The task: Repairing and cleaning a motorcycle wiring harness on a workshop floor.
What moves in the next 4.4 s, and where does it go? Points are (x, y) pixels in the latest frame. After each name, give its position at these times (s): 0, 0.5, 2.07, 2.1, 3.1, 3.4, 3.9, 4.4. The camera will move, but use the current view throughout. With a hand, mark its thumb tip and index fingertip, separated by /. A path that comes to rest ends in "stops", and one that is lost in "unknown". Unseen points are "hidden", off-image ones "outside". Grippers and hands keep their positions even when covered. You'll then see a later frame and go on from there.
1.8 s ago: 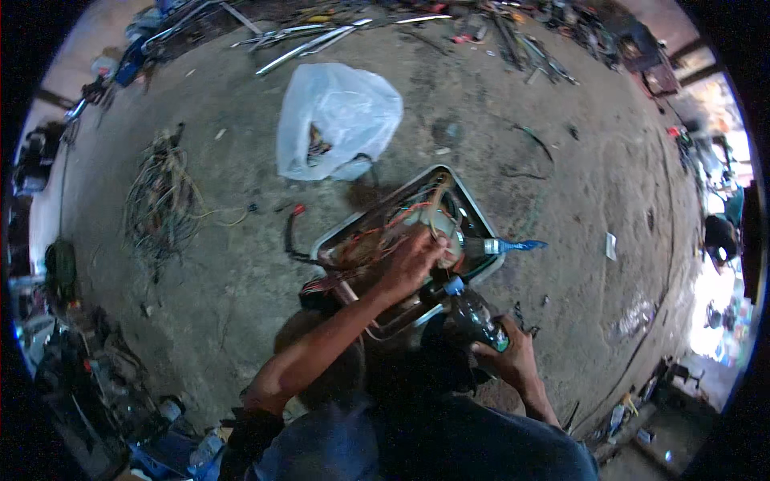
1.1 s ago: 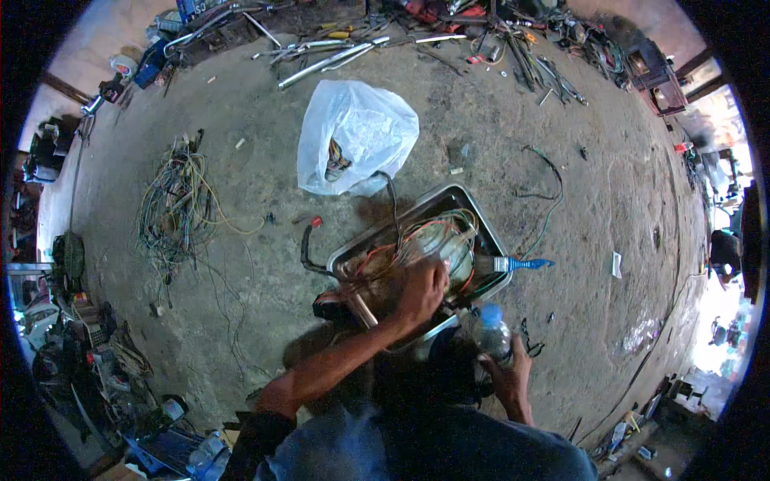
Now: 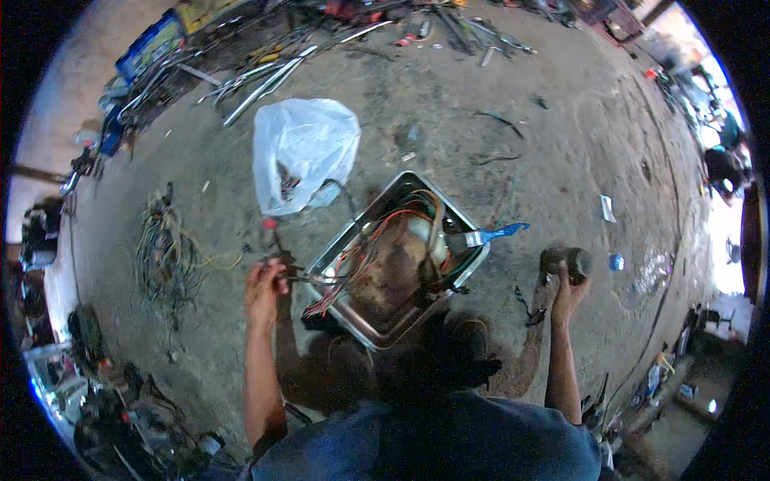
blue-handled paintbrush: (484, 237) (484, 237) (425, 272) (420, 277) (421, 276) (421, 269) (440, 239) (424, 274)
multicolored wiring harness with connectors: (371, 244) (397, 235) (379, 247) stops
left hand: (271, 264)/(275, 263) (382, 267)/(395, 265) (395, 281)/(395, 287) (396, 281)/(395, 288) (402, 281)/(400, 283) (399, 279)/(394, 277) (408, 282)/(401, 277) (411, 292)/(402, 282)
right hand: (567, 263)/(583, 259) (532, 285)/(548, 279) (418, 266)/(412, 251) (411, 280)/(405, 265) (420, 267)/(409, 257) (421, 260)/(411, 249) (439, 241)/(434, 229) (425, 267)/(409, 258)

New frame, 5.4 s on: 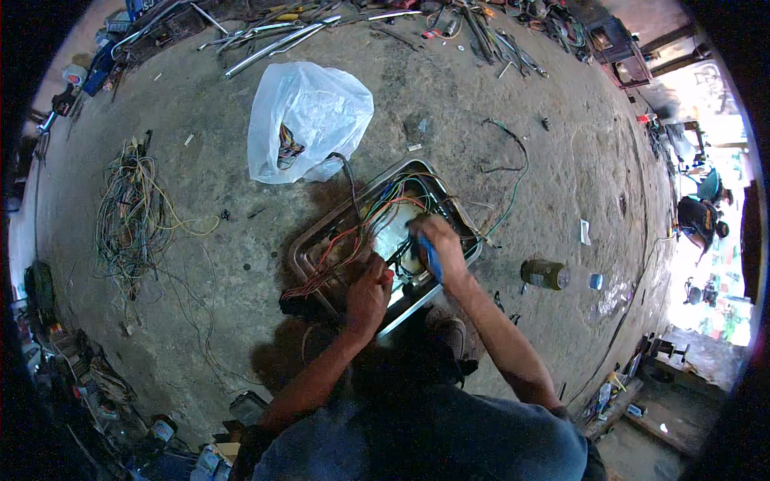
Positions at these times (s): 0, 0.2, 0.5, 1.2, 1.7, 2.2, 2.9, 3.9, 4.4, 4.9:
blue-handled paintbrush: (426, 247) (420, 262) (434, 247) (445, 245) (408, 265) (412, 256) (407, 274) (416, 259) (422, 259) (407, 280)
left hand: (389, 274)/(383, 265) (384, 277)/(382, 267) (372, 274)/(371, 271) (380, 274)/(373, 265) (379, 280)/(368, 270) (381, 275)/(370, 270) (377, 272)/(368, 266) (384, 269)/(376, 267) stops
right hand: (426, 242)/(416, 228) (411, 259)/(403, 247) (419, 242)/(411, 230) (444, 236)/(446, 218) (418, 261)/(405, 245) (414, 250)/(413, 237) (409, 272)/(406, 256) (413, 258)/(411, 247) (426, 257)/(420, 240) (412, 262)/(411, 247)

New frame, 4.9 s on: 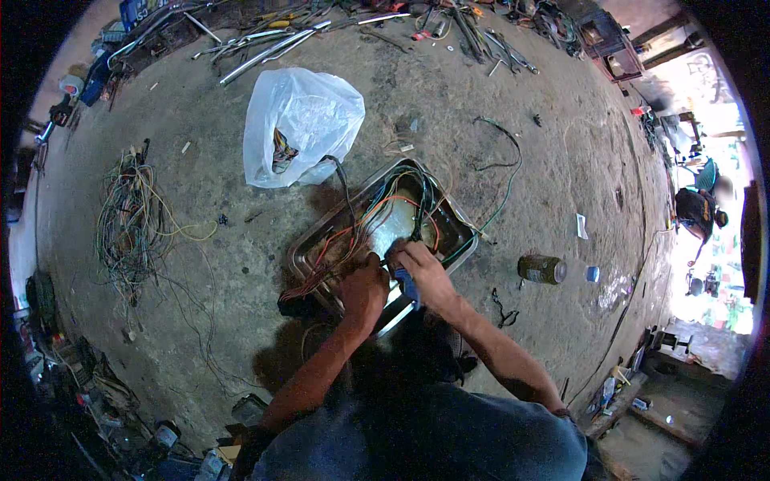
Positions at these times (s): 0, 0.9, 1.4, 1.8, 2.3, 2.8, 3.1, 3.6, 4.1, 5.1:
blue-handled paintbrush: (402, 277) (489, 246) (507, 253) stops
multicolored wiring harness with connectors: (365, 227) (373, 222) (376, 222) (395, 207) (391, 211) (365, 216) (374, 210) (384, 212) (373, 212) (392, 208)
black cloth rag: (425, 352) (425, 352) (439, 346) (465, 253) (432, 240) (389, 227) (387, 231) (420, 239) (424, 239) (435, 191)
left hand: (382, 268)/(375, 264) (398, 298)/(412, 294) (423, 262)/(430, 277) (450, 289)/(442, 264) (441, 284)/(434, 274) (399, 272)/(402, 286) (400, 267)/(402, 282) (429, 283)/(430, 294) (428, 292)/(430, 305) (449, 331)/(446, 336)
right hand: (408, 261)/(407, 247) (481, 257)/(484, 255) (464, 347)/(463, 343) (468, 252)/(461, 246) (440, 211)/(426, 214) (392, 216)/(374, 213) (399, 212)/(386, 212) (424, 200)/(413, 198) (455, 211)/(428, 212) (463, 163)/(445, 169)

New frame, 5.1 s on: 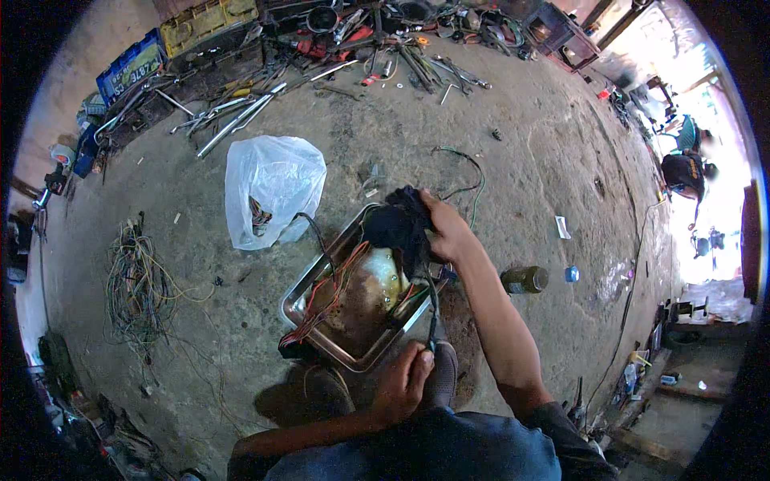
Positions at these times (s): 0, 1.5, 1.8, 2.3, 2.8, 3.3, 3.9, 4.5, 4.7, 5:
multicolored wiring harness with connectors: (359, 253) (383, 252) (383, 255) (361, 264) (357, 259) (370, 261) (382, 262) (374, 269) (371, 271) (358, 264)
black cloth rag: (398, 228) (441, 316) (431, 324) (407, 348) (487, 278) (408, 306) (514, 297) (397, 321) (402, 340) (473, 337)
left hand: (427, 357)/(427, 362) (411, 330)/(413, 333) (400, 309)/(401, 292) (367, 241)/(376, 252) (333, 206)/(349, 218) (344, 199)/(358, 211) (335, 193)/(351, 207) (338, 208)/(356, 222) (334, 210)/(351, 222) (296, 214)/(310, 222)
right hand: (423, 195)/(407, 205) (462, 297)/(439, 300) (434, 325)/(433, 310) (408, 336)/(410, 338) (532, 265)/(501, 255) (400, 316)/(412, 309) (556, 261)/(536, 246) (391, 313)/(394, 305) (405, 338)/(405, 322) (478, 332)/(465, 308)

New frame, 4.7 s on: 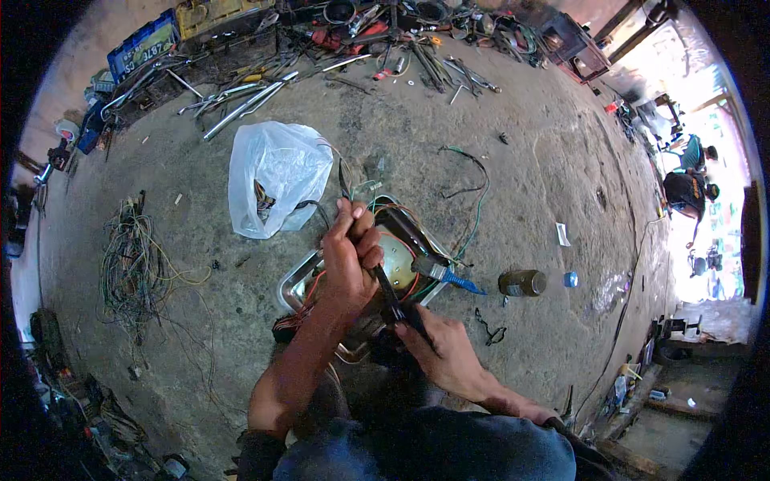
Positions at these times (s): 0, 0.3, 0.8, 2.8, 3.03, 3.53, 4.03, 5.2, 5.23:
black cloth rag: (399, 333) (471, 335) (457, 312) (505, 338) (484, 348) (461, 365) (455, 376) (488, 355) (498, 350)
left hand: (340, 198)/(356, 211) (301, 200)/(314, 208) (314, 221)/(320, 229) (462, 347)/(461, 320) (475, 378)/(486, 351) (366, 280)/(368, 275) (376, 261)/(393, 257) (413, 309)/(431, 297) (415, 311)/(433, 297)
right hand: (403, 331)/(403, 316) (476, 331)/(464, 305) (452, 282)/(443, 265) (520, 309)/(511, 288) (463, 294)/(431, 312) (426, 347)/(415, 340) (421, 360)/(409, 356) (494, 320)/(478, 328) (505, 314)/(490, 322)

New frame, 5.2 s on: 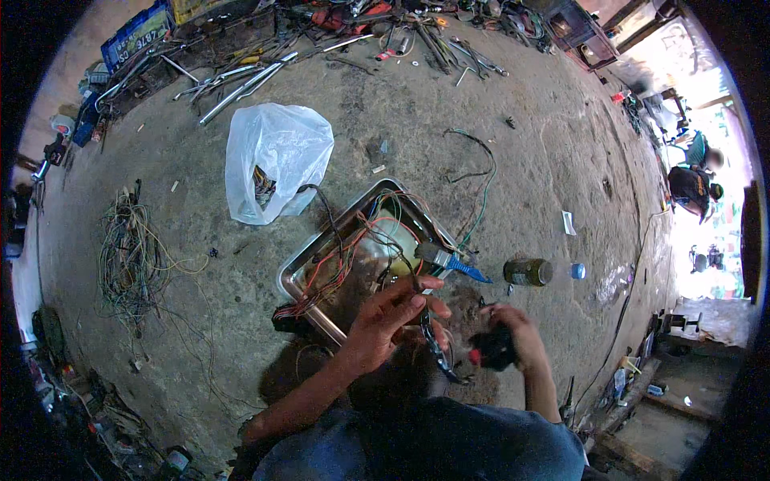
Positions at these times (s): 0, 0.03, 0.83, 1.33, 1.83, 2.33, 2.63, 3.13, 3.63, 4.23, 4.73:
blue-handled paintbrush: (452, 262) (452, 262) (452, 262) (452, 262) (452, 262) (447, 270) (407, 278) (389, 278) (398, 257) (393, 260) (385, 278)
multicolored wiring harness with connectors: (375, 249) (377, 249) (375, 252) (364, 251) (364, 249) (362, 251) stops
black cloth rag: (493, 346) (504, 341) (421, 297) (452, 360) (443, 346) stops
left hand: (418, 299)/(436, 285) (420, 300)/(438, 286) (441, 360)/(447, 374) (397, 329)/(410, 339) (393, 296)/(392, 304) (389, 286)/(383, 300) (382, 287)/(376, 299) (381, 287)/(371, 298) (374, 287)/(365, 296) stops
right hand: (498, 309)/(483, 317) (510, 303)/(494, 311) (450, 267)/(431, 283) (454, 364)/(452, 359) (476, 283)/(499, 263) (474, 287)/(463, 258) (433, 296)/(412, 272) (402, 288)/(394, 276) (405, 265)/(393, 254) (402, 269)/(408, 267) (393, 283)/(398, 282)

